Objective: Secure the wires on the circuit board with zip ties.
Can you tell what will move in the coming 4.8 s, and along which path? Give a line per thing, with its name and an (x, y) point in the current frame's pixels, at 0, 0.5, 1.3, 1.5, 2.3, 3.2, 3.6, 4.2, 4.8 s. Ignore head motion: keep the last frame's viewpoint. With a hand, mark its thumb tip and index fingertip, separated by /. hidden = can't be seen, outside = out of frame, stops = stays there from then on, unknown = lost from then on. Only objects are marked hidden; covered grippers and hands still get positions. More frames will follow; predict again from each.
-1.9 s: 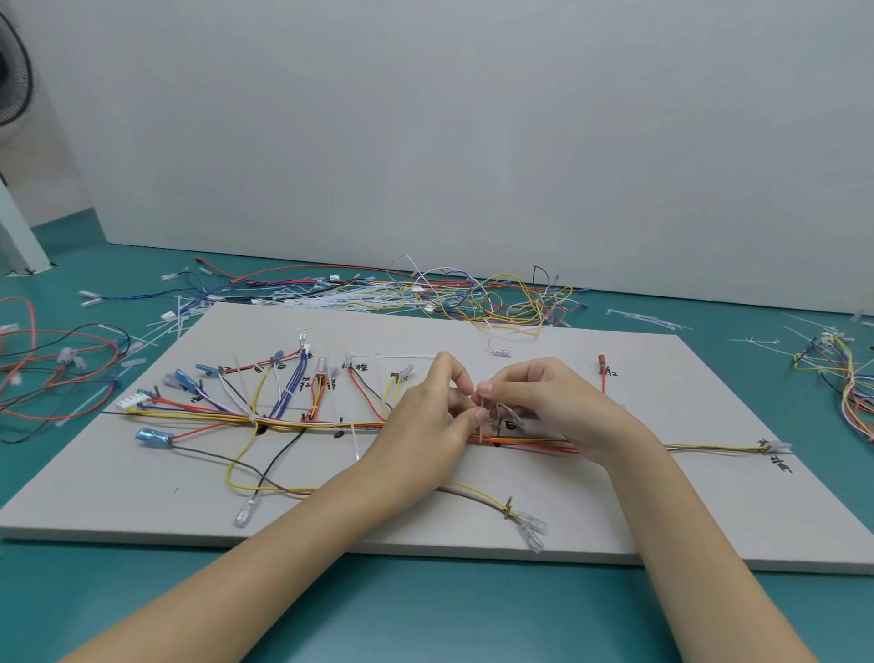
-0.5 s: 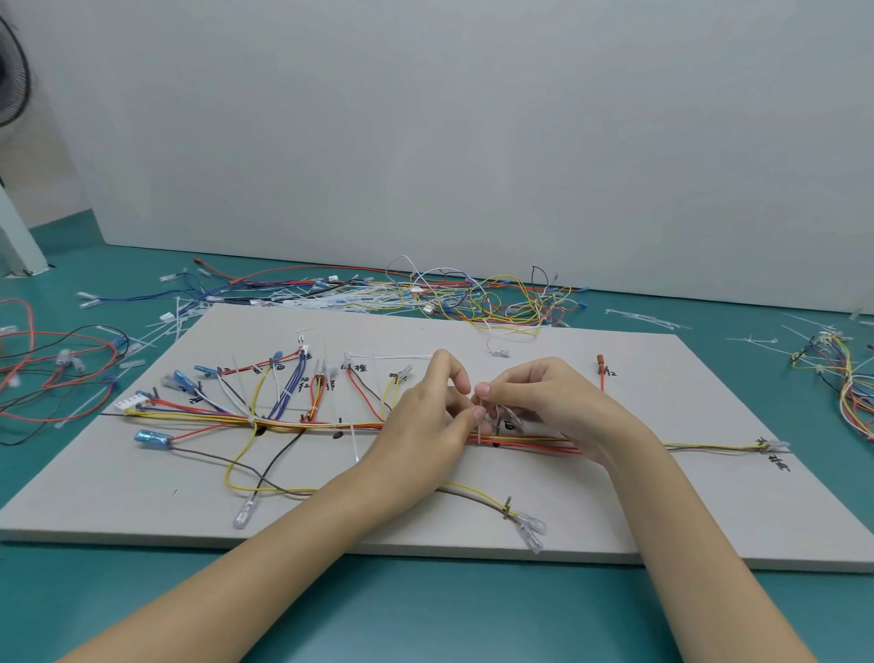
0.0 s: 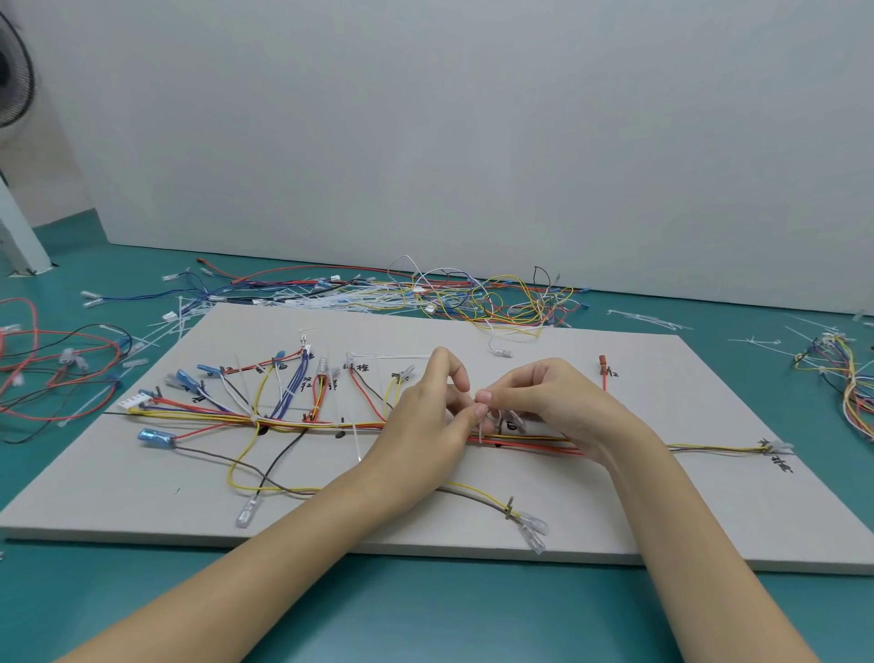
white zip tie: (481, 417) (480, 416) (484, 411) (485, 411) (495, 408) stops
left hand: (481, 402)/(465, 389) (486, 398)/(476, 403) (487, 395)/(490, 390) (488, 401)/(489, 386) (494, 426)/(495, 424) (496, 429)/(497, 435) (497, 425)/(496, 429) (436, 336)/(439, 342) (371, 343)/(375, 352)
right hand: (474, 397)/(478, 412) (473, 386)/(480, 406) (476, 375)/(481, 397) (478, 375)/(485, 398) (481, 375)/(480, 388) (483, 368)/(504, 385) (484, 370)/(505, 385) (538, 325)/(515, 348) (522, 347)/(506, 362)

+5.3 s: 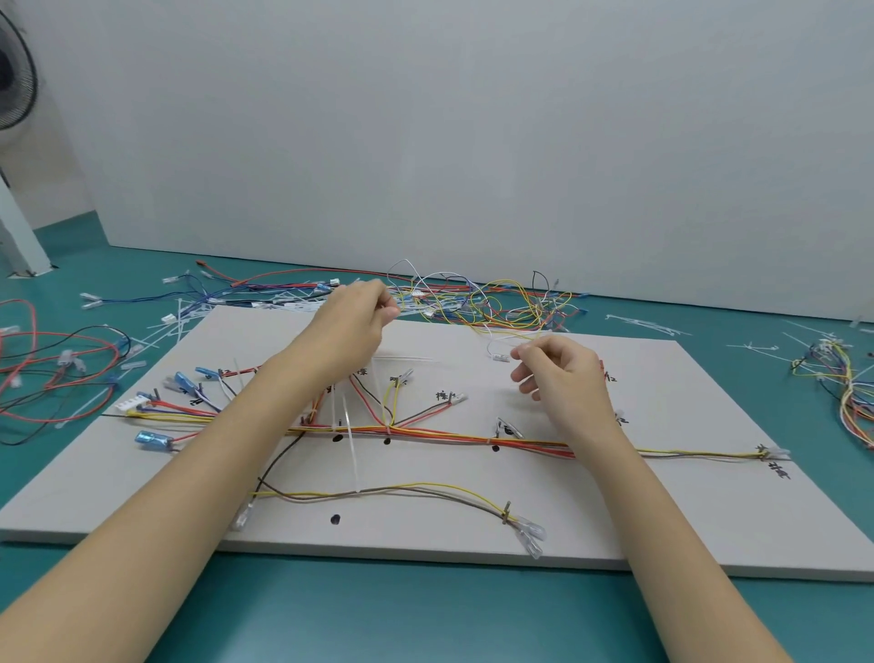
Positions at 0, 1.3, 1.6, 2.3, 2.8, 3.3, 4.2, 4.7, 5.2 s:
white zip tie: (378, 349) (500, 360) (565, 388) hidden hidden hidden (589, 353) (573, 383) (565, 394)
white layout board: (441, 427) (441, 427) (441, 427) (441, 427) (436, 427) (412, 425) (404, 428) stops
multicolored wire harness: (388, 431) (388, 431) (388, 431) (388, 431) (388, 431) (353, 427) (343, 425) stops
left hand: (389, 304)/(389, 314) (481, 365)/(481, 365) (514, 403)/(495, 401) (504, 413)/(511, 413) (507, 416)/(513, 410) (471, 417)/(480, 414) (541, 444)/(523, 405) (532, 440)/(523, 442) (536, 448)/(527, 442)
right hand: (524, 348)/(513, 357) (524, 343)/(514, 352) (558, 348)/(551, 352) (616, 377)/(616, 385) (629, 381)/(614, 380) (599, 381)/(585, 386) (593, 337)/(587, 340) (575, 356)/(572, 352) (558, 375)/(557, 369)

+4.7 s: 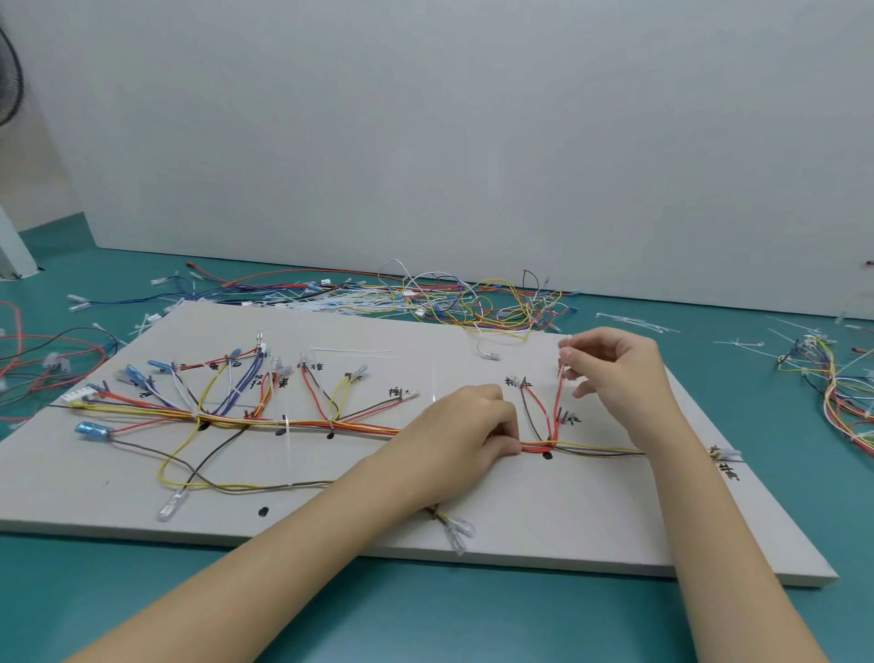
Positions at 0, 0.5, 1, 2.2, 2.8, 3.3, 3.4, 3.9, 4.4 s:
white zip tie: (561, 380) (553, 391) (534, 404) (532, 415) hidden hidden hidden hidden hidden
left hand: (521, 436)/(512, 438) (525, 444)/(517, 439) (523, 432)/(514, 430) (558, 475)/(544, 457) (523, 448)/(536, 470) (520, 449)/(524, 472) (521, 447)/(525, 467) (546, 428)/(552, 443) (546, 434)/(544, 454)
right hand: (564, 354)/(560, 350) (547, 372)/(546, 366) (531, 399)/(528, 388) (525, 395)/(529, 407) (537, 401)/(528, 404) (529, 399)/(524, 404) (529, 399)/(525, 402) (554, 407)/(528, 406) (545, 404)/(529, 405)

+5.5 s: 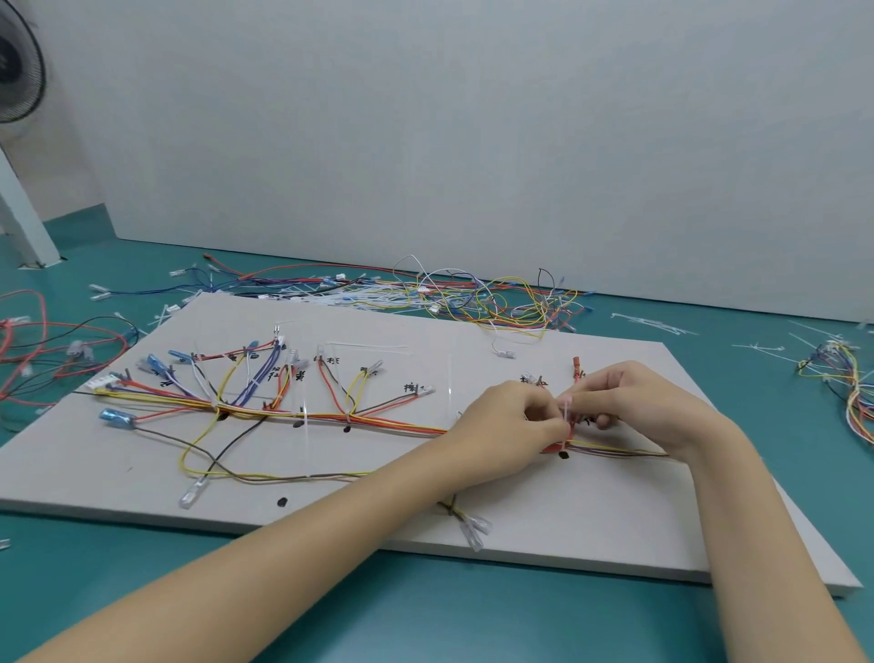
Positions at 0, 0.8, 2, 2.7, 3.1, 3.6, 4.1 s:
left hand: (563, 425)/(561, 439) (559, 425)/(557, 452) (565, 417)/(563, 447) (563, 416)/(562, 444) (559, 416)/(565, 445) (563, 412)/(553, 435) (563, 406)/(566, 418)

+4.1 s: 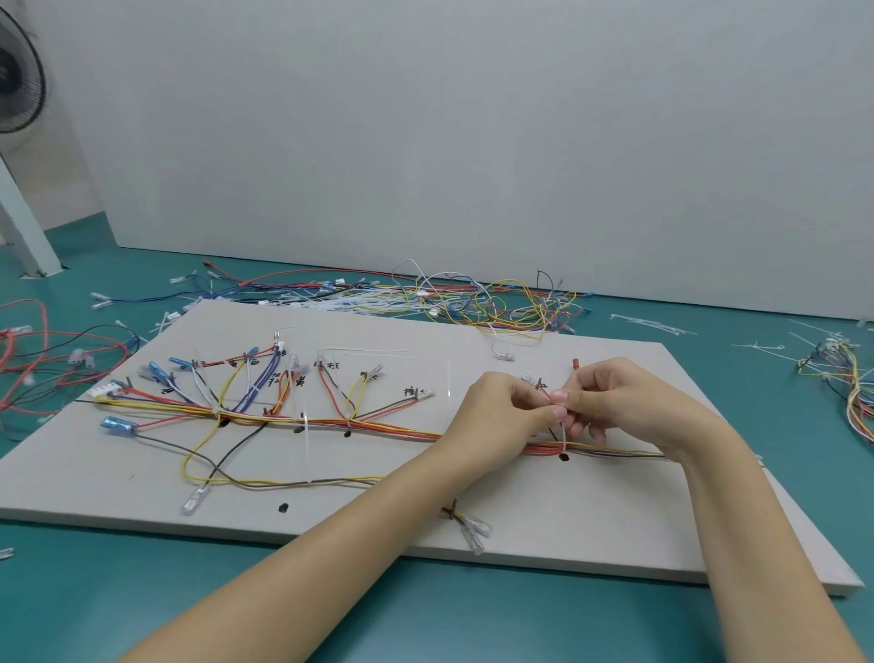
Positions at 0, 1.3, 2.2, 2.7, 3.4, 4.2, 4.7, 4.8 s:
left hand: (562, 408)/(565, 420) (568, 437)/(565, 442) (562, 438)/(559, 444) (564, 439)/(561, 443) (426, 383)/(422, 380) (431, 425)/(424, 429) stops
right hand: (548, 394)/(558, 417) (556, 370)/(572, 396) (545, 385)/(556, 400) (533, 387)/(544, 406) (561, 386)/(571, 400) (548, 412)/(565, 415) (560, 419)/(566, 416) (563, 421)/(566, 416)

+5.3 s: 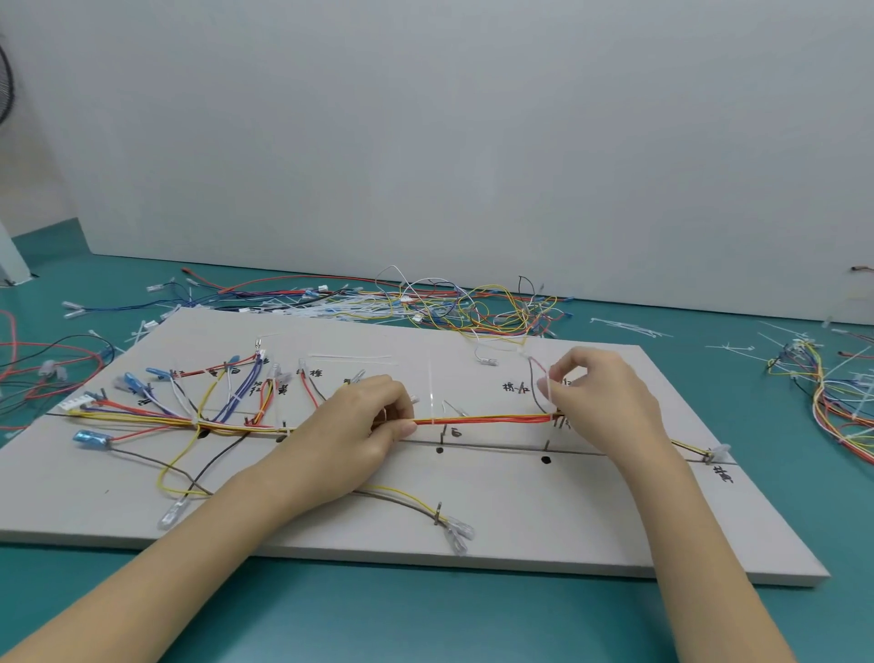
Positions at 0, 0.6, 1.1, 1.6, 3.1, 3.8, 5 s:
white zip tie: (432, 387) (434, 397) (418, 365) (425, 384) hidden hidden hidden
white zip tie: (549, 390) (543, 408) hidden hidden (522, 386) stops
multicolored wire harness: (335, 427) (335, 431) (335, 417) (342, 428) (334, 428) (335, 427) (327, 385)
left hand: (411, 421)/(406, 425) (417, 431)/(408, 436) (406, 395)/(399, 407) (343, 439)/(332, 375) (324, 441)/(318, 430) (338, 438)/(334, 424) (313, 385)/(300, 347)
right hand: (544, 377)/(553, 385) (639, 421)/(646, 430) (492, 365)/(498, 359) (489, 385)/(473, 377) (401, 402)/(394, 400) (407, 410)/(397, 408) (412, 377)/(402, 377)

